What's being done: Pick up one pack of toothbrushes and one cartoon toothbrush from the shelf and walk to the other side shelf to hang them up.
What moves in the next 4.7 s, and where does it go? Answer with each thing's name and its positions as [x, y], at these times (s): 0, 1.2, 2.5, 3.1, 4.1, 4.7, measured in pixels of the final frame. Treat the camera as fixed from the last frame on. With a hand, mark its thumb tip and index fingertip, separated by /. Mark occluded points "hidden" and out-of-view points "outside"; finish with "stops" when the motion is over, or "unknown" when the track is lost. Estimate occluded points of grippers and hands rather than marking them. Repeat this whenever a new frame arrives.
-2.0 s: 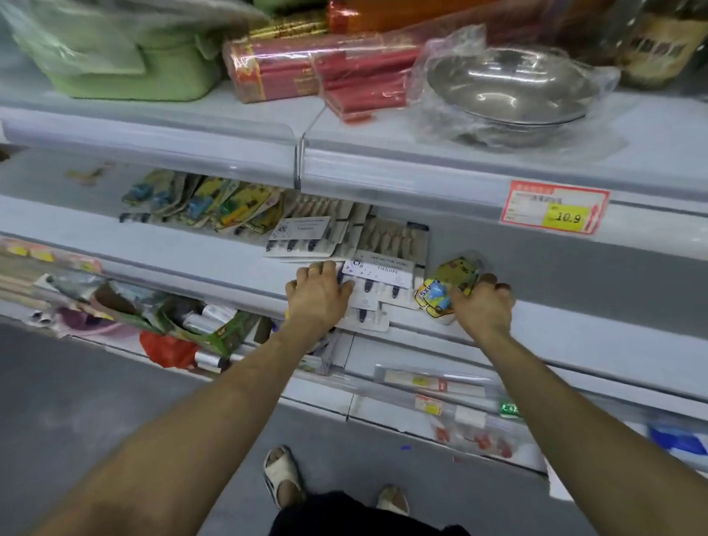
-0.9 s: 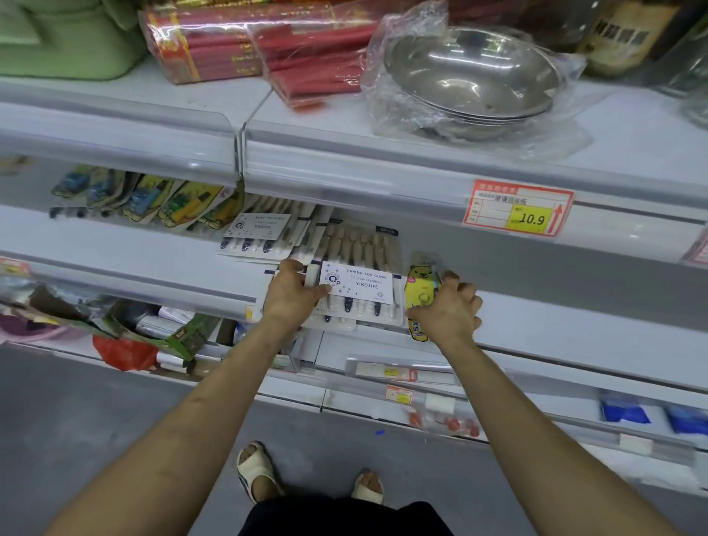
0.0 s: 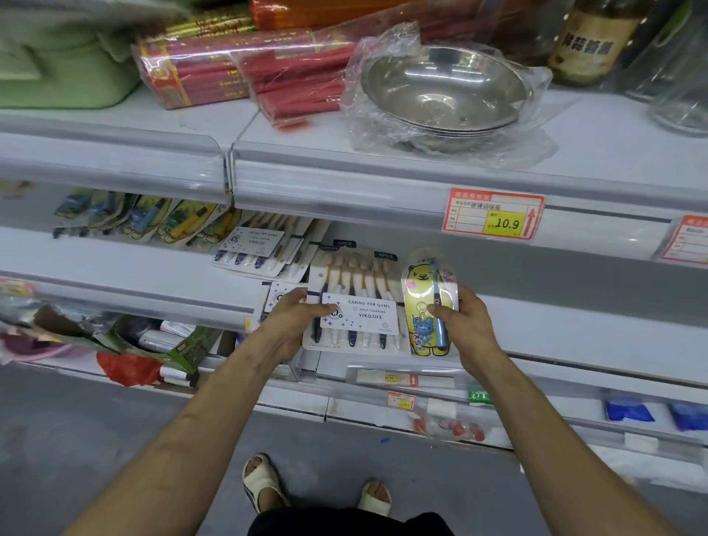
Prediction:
yellow cartoon toothbrush pack with blue brush: [428, 306] outside hidden hidden hidden hidden
white six-pack of toothbrushes: [354, 300] outside hidden hidden hidden hidden
left hand: [345, 303]/[320, 291] [663, 470]/[682, 447] unknown
right hand: [432, 310]/[436, 293] outside unknown

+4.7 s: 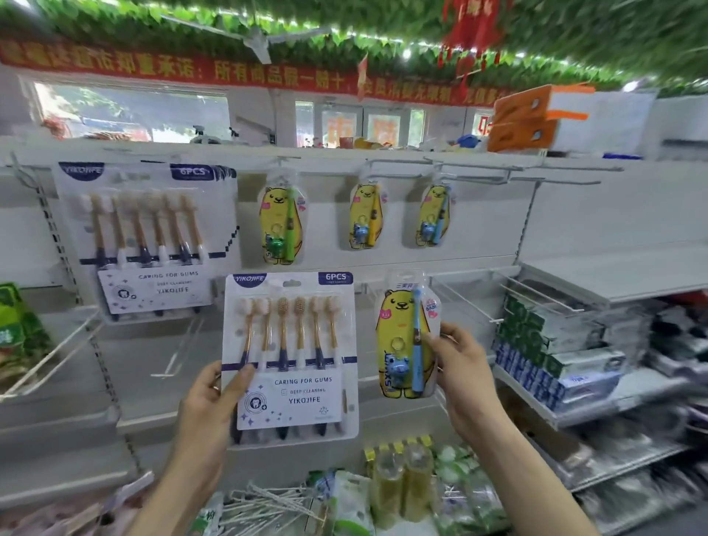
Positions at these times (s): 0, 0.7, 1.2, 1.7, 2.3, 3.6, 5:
yellow cartoon toothbrush pack with blue brush: [406, 337] [497, 245] [492, 236] [478, 231] [436, 214] [433, 229] [433, 229]
white six-pack of toothbrushes: [291, 358] [373, 310] [375, 303] [367, 302] [354, 322] [343, 300] [176, 447]
left hand: [252, 361]/[248, 354] [356, 321]/[352, 317] [365, 312]/[352, 306] [356, 312]/[346, 307] [341, 331]/[337, 326] [309, 320]/[302, 316] [111, 425]/[119, 435]
right hand: [429, 334]/[425, 327] [532, 242]/[526, 237] [526, 229]/[519, 226] [508, 229]/[503, 226] [459, 215]/[455, 213] [381, 288]/[383, 268] [220, 409]/[218, 407]

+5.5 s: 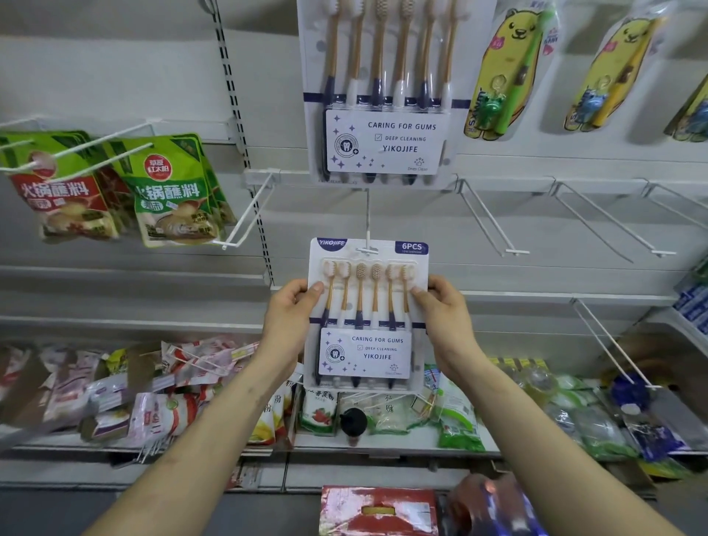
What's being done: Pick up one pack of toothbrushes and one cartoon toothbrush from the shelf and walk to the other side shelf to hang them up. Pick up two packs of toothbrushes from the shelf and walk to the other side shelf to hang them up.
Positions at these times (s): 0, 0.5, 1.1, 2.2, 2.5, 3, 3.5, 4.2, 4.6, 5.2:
white six-pack of toothbrushes: [366, 314] [364, 270] [364, 235] [362, 228] [362, 228] hidden hidden hidden hidden hidden
left hand: [319, 284]/[324, 294] [323, 258]/[331, 261] [326, 224]/[334, 230] [427, 323]/[420, 298] [587, 395]/[584, 342] outside outside unknown
right hand: [416, 287]/[410, 282] [407, 263]/[405, 259] [404, 234]/[406, 240] [452, 330]/[452, 299] [647, 417]/[644, 378] outside unknown

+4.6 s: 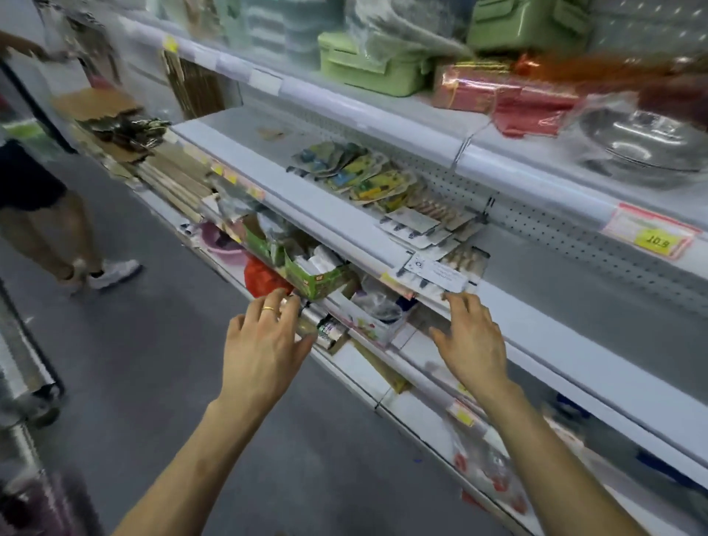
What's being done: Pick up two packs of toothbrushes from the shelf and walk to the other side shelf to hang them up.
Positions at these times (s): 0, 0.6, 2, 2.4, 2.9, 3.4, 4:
white six-pack of toothbrushes: [445, 272] [439, 274] [449, 287] [465, 301] [499, 295] [506, 353] outside
white six-pack of toothbrushes: [420, 221] [420, 221] [413, 232] [412, 243] [402, 232] [442, 265] [631, 514]
left hand: [311, 340]/[291, 308] [365, 247]/[361, 227] [393, 235]/[396, 215] [392, 235]/[384, 223] [376, 234]/[388, 225] [427, 228]/[430, 242] [641, 441]/[616, 461]
right hand: [432, 331]/[448, 300] [450, 280]/[469, 268] [467, 289]/[477, 273] [480, 294]/[505, 289] [507, 284]/[532, 275] [533, 358]/[535, 364] outside

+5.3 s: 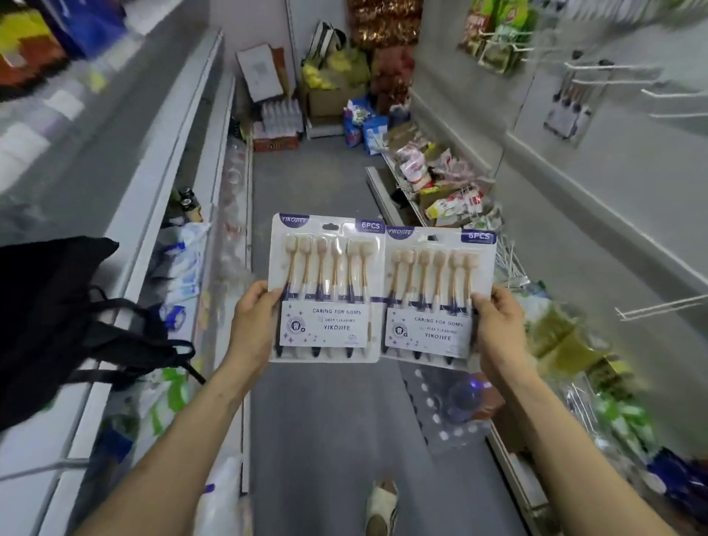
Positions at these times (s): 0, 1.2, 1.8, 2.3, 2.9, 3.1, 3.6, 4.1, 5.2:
white six-pack of toothbrushes: [436, 297] [449, 129] [487, 120] [489, 100] [498, 102] [500, 101] [525, 103] [572, 102] [538, 48]
white six-pack of toothbrushes: [326, 288] [391, 90] [443, 96] [441, 93] [444, 95] [444, 94] [446, 99] [446, 106] [482, 90]
left hand: [280, 290]/[287, 296] [375, 87]/[376, 85] [427, 91]/[431, 90] [429, 89]/[434, 86] [432, 92]/[437, 88] [432, 93]/[435, 87] [432, 95]/[436, 90] [431, 102]/[435, 98] [470, 93]/[473, 92]
right hand: [473, 293]/[466, 290] [470, 122]/[474, 122] [504, 122]/[508, 123] [500, 106]/[506, 106] [511, 104]/[517, 104] [513, 104]/[519, 103] [535, 106]/[541, 106] [577, 104]/[581, 101] [506, 99]/[508, 99]

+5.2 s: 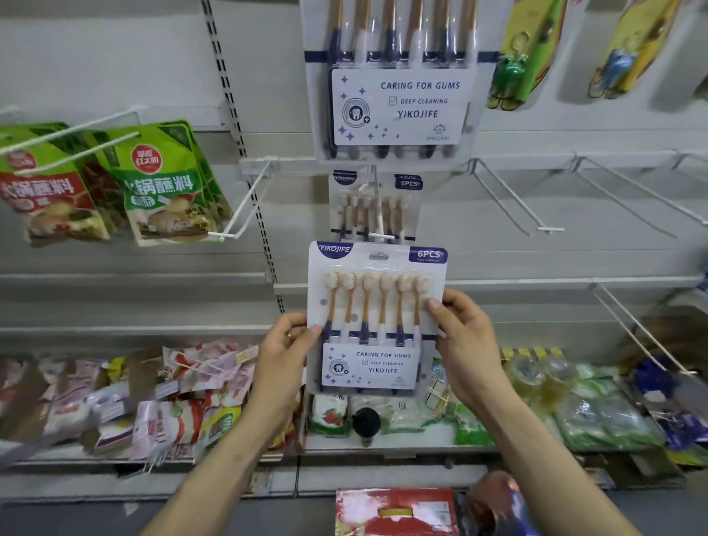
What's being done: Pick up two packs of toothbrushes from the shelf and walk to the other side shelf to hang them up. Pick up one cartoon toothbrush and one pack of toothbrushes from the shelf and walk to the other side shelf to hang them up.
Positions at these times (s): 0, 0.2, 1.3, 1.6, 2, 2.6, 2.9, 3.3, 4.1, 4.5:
white six-pack of toothbrushes: [375, 320] [381, 312] [375, 234] [374, 223] [375, 221] [375, 221] hidden hidden hidden hidden
left hand: [314, 327]/[318, 321] [322, 309]/[325, 308] [329, 238]/[332, 241] [331, 228]/[333, 231] [329, 239]/[326, 238] [555, 396]/[557, 357] outside outside unknown
right hand: [431, 303]/[422, 298] [437, 291]/[429, 288] [413, 226]/[419, 230] [411, 214]/[416, 217] [423, 228]/[429, 225] [604, 420]/[611, 396] outside outside unknown

